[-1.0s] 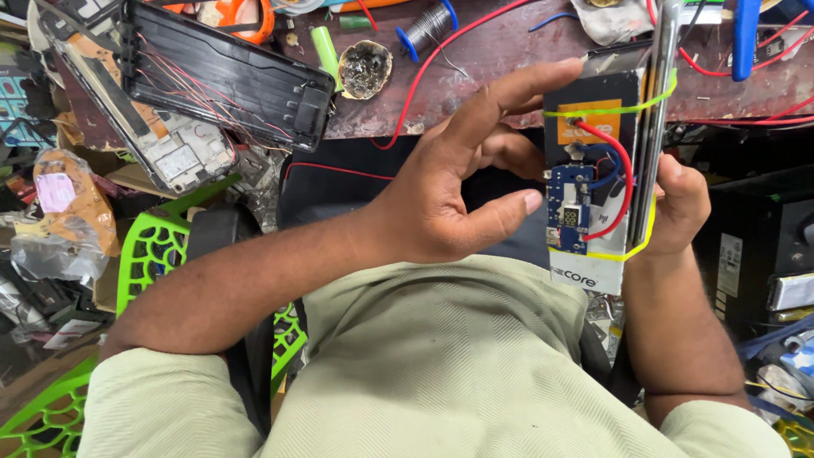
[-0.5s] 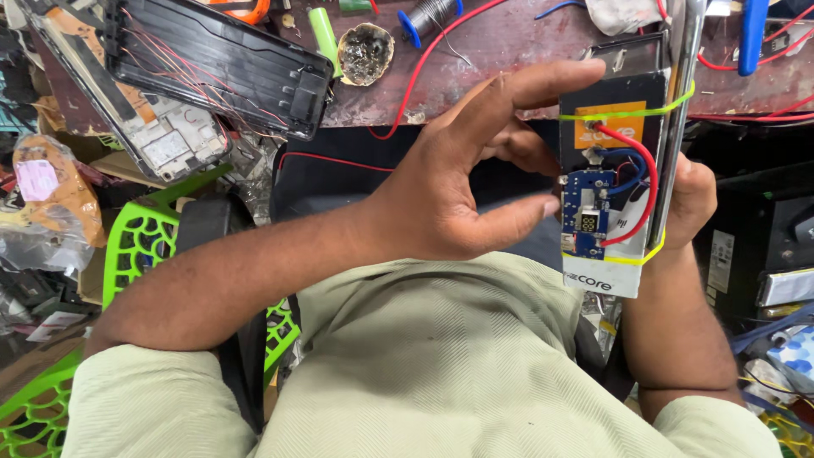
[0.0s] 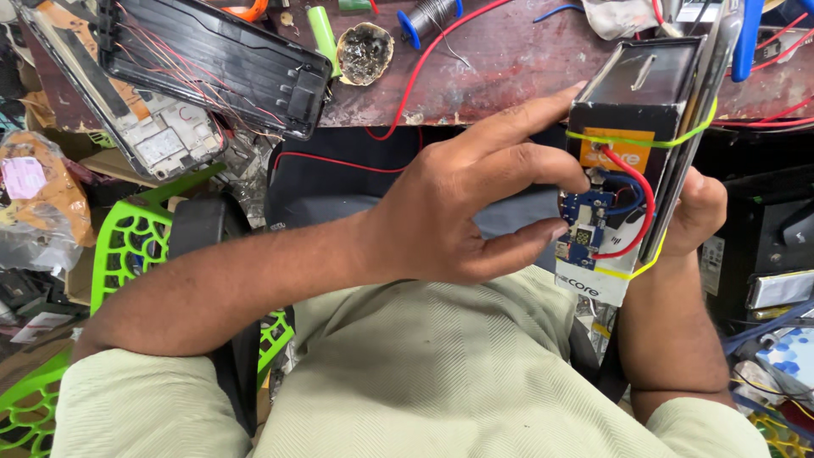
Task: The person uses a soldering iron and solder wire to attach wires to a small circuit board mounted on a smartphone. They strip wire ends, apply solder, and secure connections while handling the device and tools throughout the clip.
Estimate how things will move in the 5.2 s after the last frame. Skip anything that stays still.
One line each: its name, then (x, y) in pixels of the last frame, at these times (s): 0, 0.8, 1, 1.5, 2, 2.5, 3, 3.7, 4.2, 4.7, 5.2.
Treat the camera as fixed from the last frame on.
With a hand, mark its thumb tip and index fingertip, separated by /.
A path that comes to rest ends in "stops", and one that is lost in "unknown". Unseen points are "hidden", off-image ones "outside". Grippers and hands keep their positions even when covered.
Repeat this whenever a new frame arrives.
box with white smartphone and circuit board banded to it: (636, 163) (624, 162) (620, 160) (642, 146) (636, 147) (642, 144) (648, 141) (639, 139) (568, 133) (485, 126) (457, 114)
left hand: (548, 225)/(572, 175) (523, 211)/(559, 161) (526, 208)/(558, 150) (561, 246)/(593, 121) (558, 233)/(586, 126) (565, 234)/(584, 122) (565, 234)/(572, 129) (557, 148)/(572, 101) (518, 208)/(496, 76) (454, 204)/(432, 69) (438, 201)/(387, 59)
right hand: (695, 176)/(630, 140) (685, 187)/(627, 124) (680, 181)/(632, 111) (719, 160)/(649, 129) (716, 156)/(650, 135) (722, 157)/(647, 131) (727, 156)/(650, 123) (715, 158)/(654, 95) (604, 170)/(635, 82) (506, 193)/(554, 77) (502, 140)/(518, 76)

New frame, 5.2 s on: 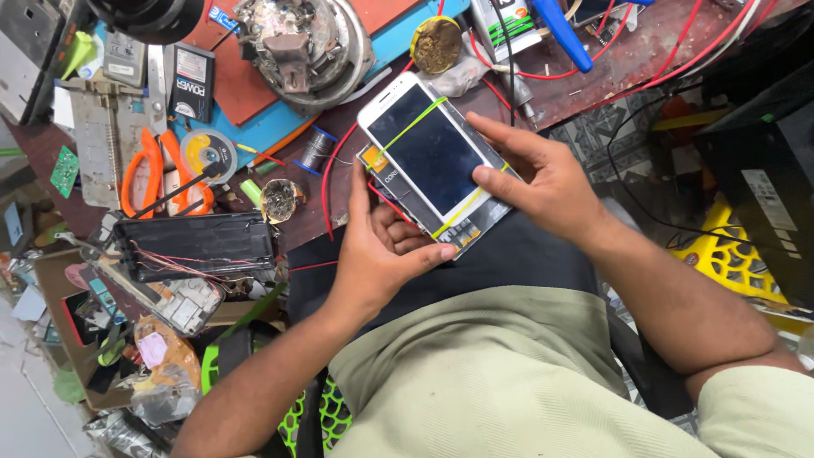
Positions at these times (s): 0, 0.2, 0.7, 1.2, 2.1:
box with white smartphone and circuit board banded to it: (434, 172) (429, 162) (437, 132) (457, 134) (442, 120)
left hand: (446, 251)/(363, 156) (446, 238)/(352, 157) (421, 198)/(374, 163) (391, 182)/(401, 195) (407, 194)/(393, 204)
right hand: (482, 175)/(472, 118) (495, 176)/(483, 110) (508, 172)/(522, 80) (525, 141)/(538, 68) (533, 139)/(568, 71)

